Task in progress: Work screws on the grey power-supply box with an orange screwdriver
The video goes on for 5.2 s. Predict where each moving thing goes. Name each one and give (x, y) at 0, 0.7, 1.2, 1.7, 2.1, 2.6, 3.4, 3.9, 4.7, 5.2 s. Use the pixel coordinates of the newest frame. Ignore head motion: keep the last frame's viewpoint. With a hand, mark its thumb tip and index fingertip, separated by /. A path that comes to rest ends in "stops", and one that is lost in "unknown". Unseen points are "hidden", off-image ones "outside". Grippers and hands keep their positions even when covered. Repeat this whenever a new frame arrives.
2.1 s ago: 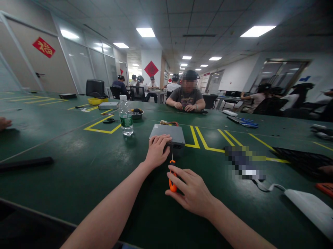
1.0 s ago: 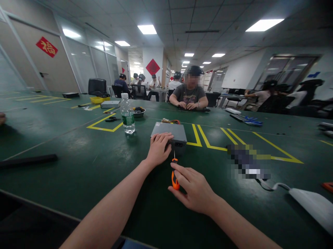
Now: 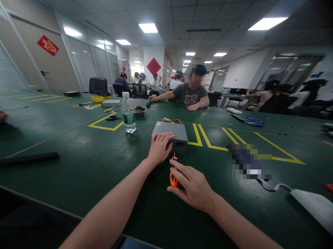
orange and black screwdriver: (174, 169) (178, 169) (178, 168) (180, 170) (189, 169) (187, 168) (187, 171) (184, 172) (196, 168) (195, 166)
right hand: (170, 189)/(170, 172) (173, 186)/(176, 175) (173, 186)/(175, 173) (178, 186)/(179, 175) (187, 182)/(188, 174) (184, 184)/(179, 173) (185, 191)/(182, 174) (183, 192)/(181, 177) (192, 178)/(191, 176) (194, 173)/(190, 168)

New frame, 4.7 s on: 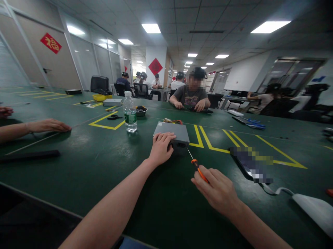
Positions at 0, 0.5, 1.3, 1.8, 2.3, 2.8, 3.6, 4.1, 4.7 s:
right hand: (193, 180)/(192, 178) (196, 175)/(192, 170) (198, 177)/(188, 171) (194, 175)/(187, 170) (196, 175)/(187, 173) (199, 174)/(189, 170) (195, 173)/(190, 169) (191, 176)/(186, 173) (193, 175)/(187, 173)

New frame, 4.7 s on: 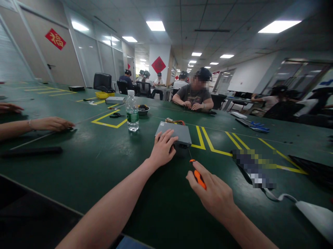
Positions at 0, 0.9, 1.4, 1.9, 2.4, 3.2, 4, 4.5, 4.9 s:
orange and black screwdriver: (196, 172) (192, 170) (196, 168) (189, 173) (199, 170) (191, 172) (198, 170) (197, 172) (191, 171)
right hand: (195, 178)/(188, 175) (185, 182)/(184, 175) (188, 180)/(189, 173) (188, 185)/(182, 179) (195, 178)/(193, 174) (193, 180)/(184, 175) (192, 178)/(191, 174) (191, 180)/(192, 174) (195, 184)/(186, 176)

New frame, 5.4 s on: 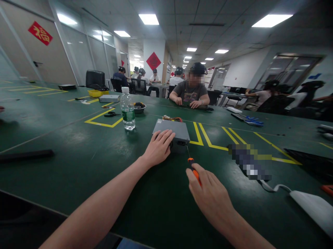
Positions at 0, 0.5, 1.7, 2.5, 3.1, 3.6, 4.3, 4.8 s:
orange and black screwdriver: (194, 168) (196, 167) (197, 166) (194, 171) (189, 173) (187, 171) (187, 171) (182, 170)
left hand: (170, 147)/(176, 134) (170, 148)/(177, 136) (174, 143)/(177, 138) (174, 142)/(177, 138) (174, 142)/(177, 138) (173, 142)/(177, 138) (173, 142)/(177, 138) (178, 150)/(179, 147)
right hand: (195, 178)/(188, 171) (198, 176)/(190, 169) (198, 174)/(196, 173) (192, 164)/(191, 171) (186, 167)/(186, 174) (183, 164)/(183, 169) (183, 165)/(183, 168) (177, 173)/(179, 168)

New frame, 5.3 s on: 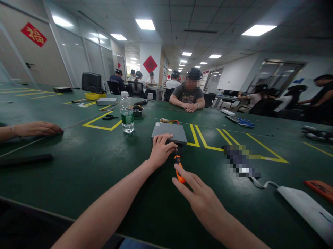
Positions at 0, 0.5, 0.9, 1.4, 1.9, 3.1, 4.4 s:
left hand: (175, 148)/(177, 147) (170, 147)/(176, 138) stops
right hand: (187, 188)/(173, 179) (180, 177)/(174, 173) (179, 170)/(176, 164) (181, 175)/(172, 171) (181, 175)/(174, 172) (178, 174)/(178, 169) (185, 175)/(180, 169)

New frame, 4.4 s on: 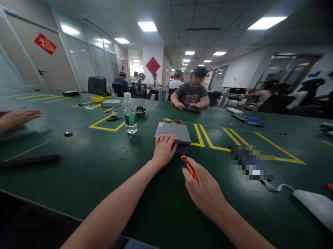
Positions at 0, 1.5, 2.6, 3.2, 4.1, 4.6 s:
orange and black screwdriver: (188, 165) (191, 168) (182, 168) (190, 166) (190, 169) (203, 170)
right hand: (189, 176)/(183, 170) (191, 164)/(190, 172) (180, 177)/(177, 175) (194, 170)/(195, 173) (189, 164)/(184, 174) (202, 165)/(195, 170)

